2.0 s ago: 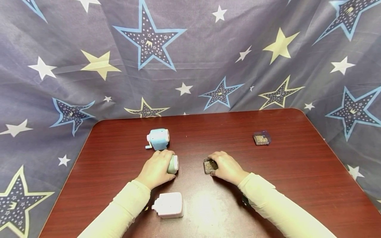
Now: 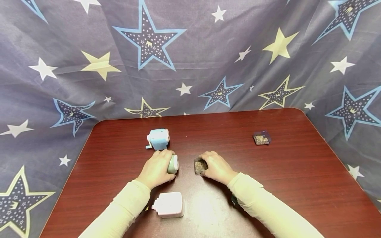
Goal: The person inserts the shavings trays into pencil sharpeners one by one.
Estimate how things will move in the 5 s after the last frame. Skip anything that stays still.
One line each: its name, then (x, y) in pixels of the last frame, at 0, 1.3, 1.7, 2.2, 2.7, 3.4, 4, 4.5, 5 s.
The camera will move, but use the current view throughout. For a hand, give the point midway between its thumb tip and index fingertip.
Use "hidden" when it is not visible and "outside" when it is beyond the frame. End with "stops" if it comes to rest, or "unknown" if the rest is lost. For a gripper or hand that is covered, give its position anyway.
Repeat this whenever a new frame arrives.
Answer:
smoky gray shavings tray: (201, 166) (193, 167) (192, 167) (189, 168) (187, 168) (183, 168) stops
right hand: (196, 165) (189, 166) (187, 166) (184, 166) (181, 166) (178, 167) (175, 166) (174, 166) (173, 168)

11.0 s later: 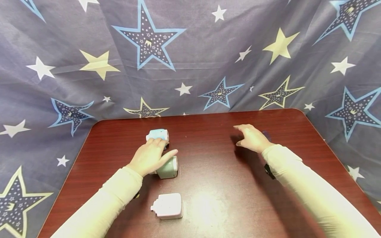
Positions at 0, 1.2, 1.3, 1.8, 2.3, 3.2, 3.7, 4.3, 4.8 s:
left hand: (168, 148) (162, 137) stops
right hand: (231, 134) (254, 138) stops

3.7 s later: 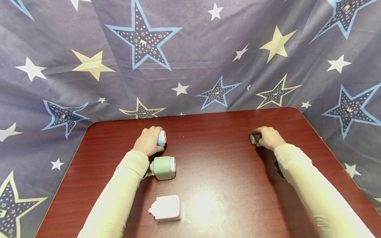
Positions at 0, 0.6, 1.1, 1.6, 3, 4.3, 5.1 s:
translucent dark blue shavings tray: (256, 137) (256, 137) (256, 137) (253, 137) (242, 138) (237, 139) (232, 139)
right hand: (249, 138) (249, 138) (249, 138) (246, 138) (236, 137) (234, 138) (229, 137)

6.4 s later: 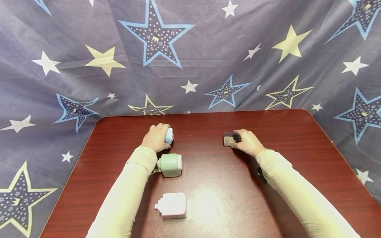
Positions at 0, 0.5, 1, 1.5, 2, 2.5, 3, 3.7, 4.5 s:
translucent dark blue shavings tray: (231, 139) (227, 140) (224, 140) (219, 140) (214, 139) (211, 140) (207, 140) (200, 141) (187, 142)
right hand: (227, 138) (224, 138) (220, 138) (215, 138) (211, 138) (207, 138) (204, 138) (197, 138) (185, 140)

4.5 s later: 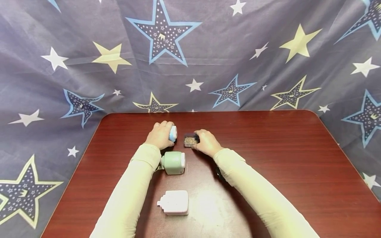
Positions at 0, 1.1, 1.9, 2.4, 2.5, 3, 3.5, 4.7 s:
translucent dark blue shavings tray: (191, 140) (188, 140) (183, 139) (182, 140) (181, 139) (180, 140) (179, 140) (177, 140)
right hand: (189, 139) (187, 139) (181, 139) (179, 138) (179, 138) (177, 138) (179, 137) (174, 139)

